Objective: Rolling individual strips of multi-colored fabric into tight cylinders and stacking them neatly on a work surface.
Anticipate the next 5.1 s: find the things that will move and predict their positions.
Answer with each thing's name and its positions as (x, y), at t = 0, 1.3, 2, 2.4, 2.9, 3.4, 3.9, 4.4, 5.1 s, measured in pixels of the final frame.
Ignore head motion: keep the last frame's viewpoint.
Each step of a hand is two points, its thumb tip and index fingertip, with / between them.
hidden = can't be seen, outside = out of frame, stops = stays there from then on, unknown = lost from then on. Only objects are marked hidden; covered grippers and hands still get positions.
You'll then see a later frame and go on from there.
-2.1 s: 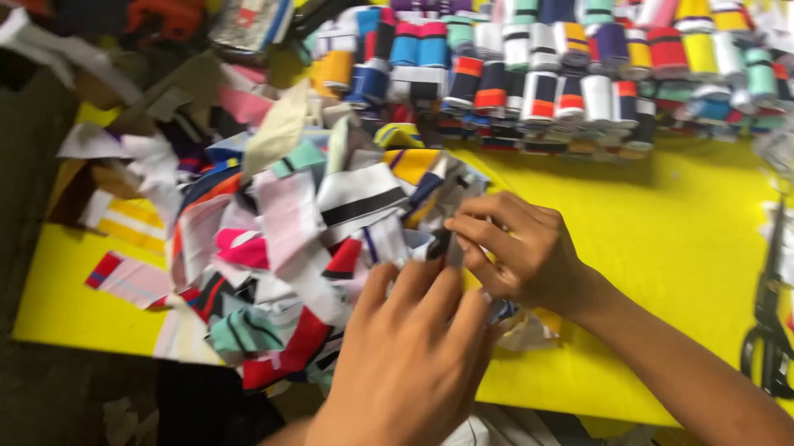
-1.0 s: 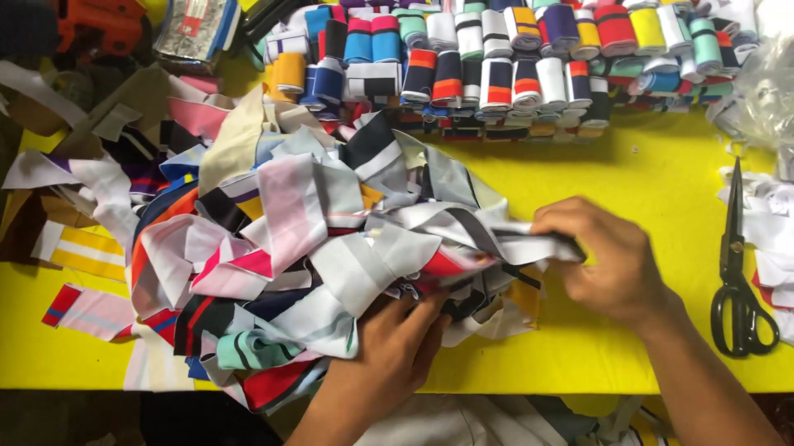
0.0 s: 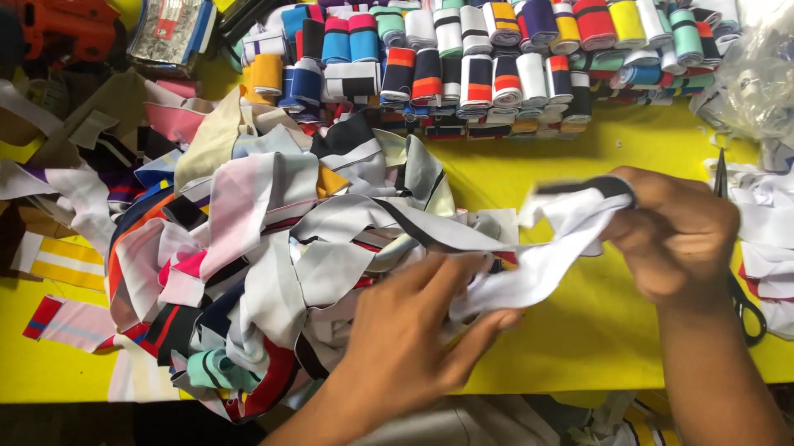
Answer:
white fabric strip with purple stripe: (552, 248) (517, 204) (503, 190) (496, 182) (497, 201) (496, 202) (491, 200) (491, 199) (493, 194)
left hand: (511, 316)/(487, 269) (518, 238)/(516, 173) (496, 204)/(475, 176) (489, 178)/(485, 177) (477, 188)/(480, 168) (474, 184)/(486, 177) (481, 182)/(488, 173) (478, 181)/(486, 178) (482, 187)/(487, 177)
right hand: (623, 230)/(599, 212) (522, 193)/(516, 186) (502, 181)/(495, 171) (499, 182)/(496, 192) (509, 185)/(495, 173) (522, 193)/(491, 179) (503, 186)/(497, 177) (506, 183)/(498, 184) (505, 185)/(498, 176)

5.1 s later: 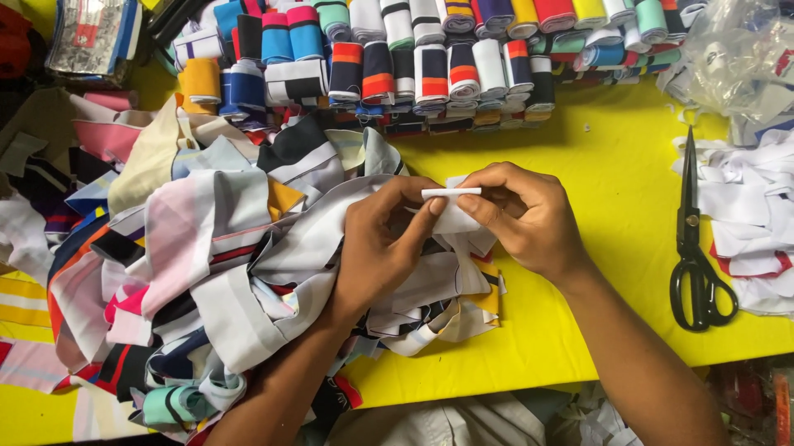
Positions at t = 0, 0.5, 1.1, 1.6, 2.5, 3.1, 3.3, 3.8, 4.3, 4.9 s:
left hand: (439, 201)/(444, 190) (412, 207)/(438, 199) (433, 205)/(441, 190) (434, 204)/(442, 190) (435, 199)/(439, 185) (434, 205)/(437, 187) stops

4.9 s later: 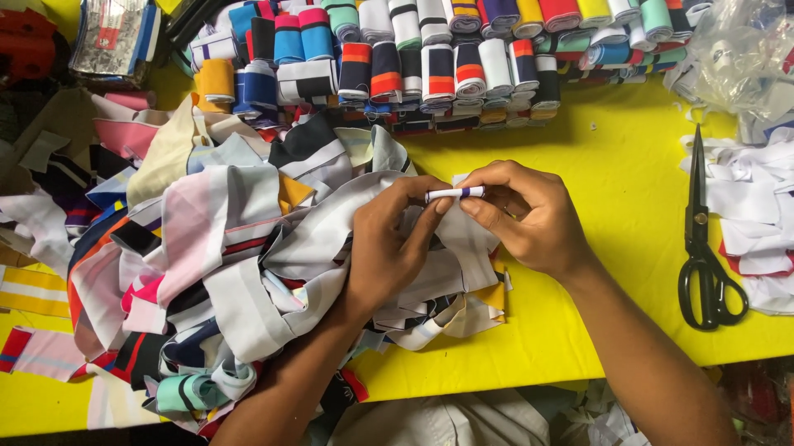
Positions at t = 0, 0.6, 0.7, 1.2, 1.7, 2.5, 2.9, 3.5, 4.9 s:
left hand: (439, 202)/(443, 186) (412, 199)/(438, 187) (416, 195)/(438, 167) (458, 213)/(446, 151) (449, 199)/(448, 182) (435, 197)/(446, 182) (436, 199)/(434, 169) (456, 212)/(437, 165) (432, 195)/(446, 179)
right hand: (466, 202)/(462, 185) (487, 192)/(475, 187) (490, 200)/(476, 190) (471, 198)/(463, 191) (470, 191)/(463, 175) (477, 184)/(467, 173) (479, 193)/(468, 185) (461, 196)/(449, 188) (484, 188)/(464, 185)

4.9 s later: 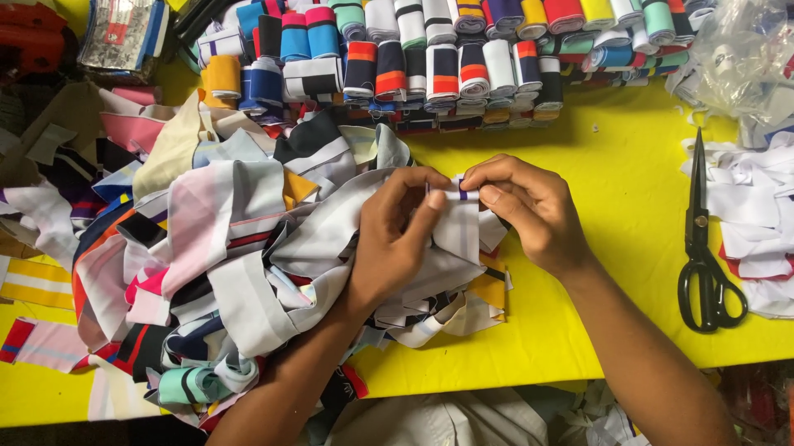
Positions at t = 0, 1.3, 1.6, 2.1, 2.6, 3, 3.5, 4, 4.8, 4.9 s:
left hand: (436, 192)/(450, 177) (438, 193)/(444, 175) (419, 193)/(448, 181) (442, 193)/(448, 170) (447, 198)/(448, 181) (443, 195)/(448, 192) (447, 196)/(449, 181) (447, 206)/(457, 174) (445, 191)/(445, 176) (448, 196)/(448, 182)
right hand: (488, 187)/(468, 183) (471, 189)/(465, 167) (480, 193)/(470, 182) (475, 186)/(460, 166) (475, 188)/(463, 178) (474, 187)/(462, 182) (475, 190)/(468, 175) (488, 191)/(471, 184) (469, 195)/(459, 176) (470, 192)/(461, 177)

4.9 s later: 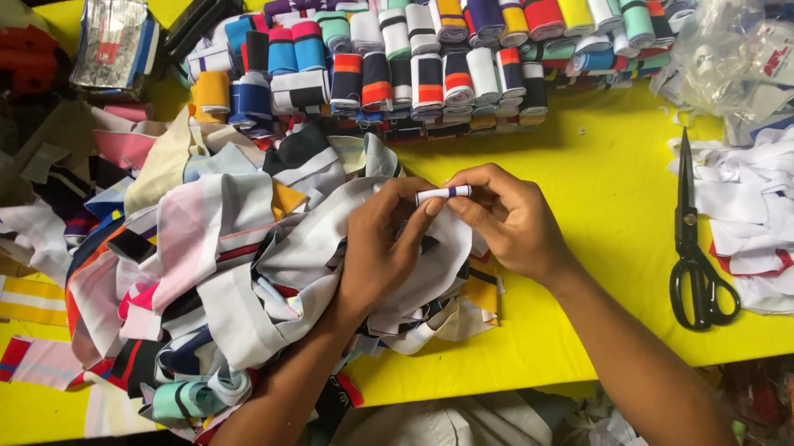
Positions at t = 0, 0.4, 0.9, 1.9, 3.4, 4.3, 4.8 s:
white fabric strip with purple stripe: (444, 204) (444, 205) (441, 214) (491, 178) (459, 190) (444, 196) (449, 199)
left hand: (434, 203)/(434, 189) (430, 203)/(435, 187) (418, 205)/(431, 185) (472, 256)/(453, 265) (442, 188)/(444, 173) (436, 194)/(425, 152) (439, 199)/(441, 180)
right hand: (457, 199)/(447, 183) (460, 202)/(454, 182) (471, 200)/(450, 190) (549, 142)/(543, 133) (474, 186)/(470, 174) (469, 188)/(456, 178) (463, 194)/(460, 175)

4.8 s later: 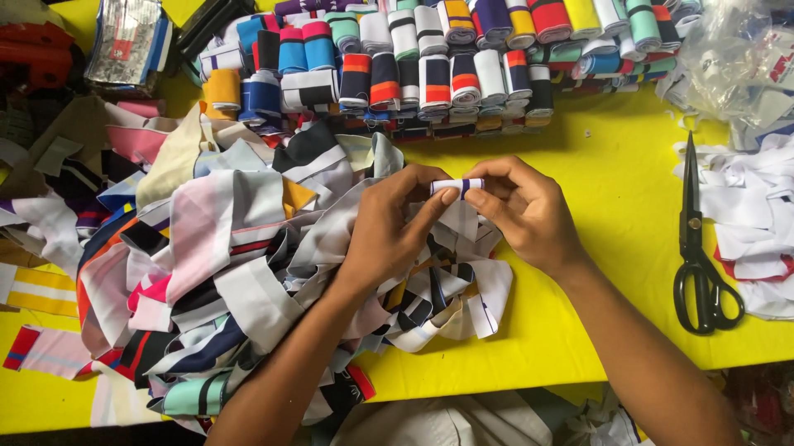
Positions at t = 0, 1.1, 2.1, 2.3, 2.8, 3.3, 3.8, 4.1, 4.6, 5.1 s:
left hand: (447, 195)/(450, 177) (457, 206)/(461, 180) (455, 200)/(457, 180) (460, 201)/(459, 184) (452, 198)/(456, 187) (425, 188)/(450, 173) (451, 193)/(452, 168) (451, 194)/(454, 176) (448, 195)/(457, 177) (456, 207)/(462, 172)
right hand: (470, 191)/(468, 173) (484, 197)/(476, 181) (476, 193)/(467, 191) (478, 191)/(471, 188) (479, 191)/(470, 176) (491, 191)/(479, 177) (480, 188)/(466, 173) (481, 187)/(469, 182) (477, 193)/(472, 175) (488, 193)/(479, 176)

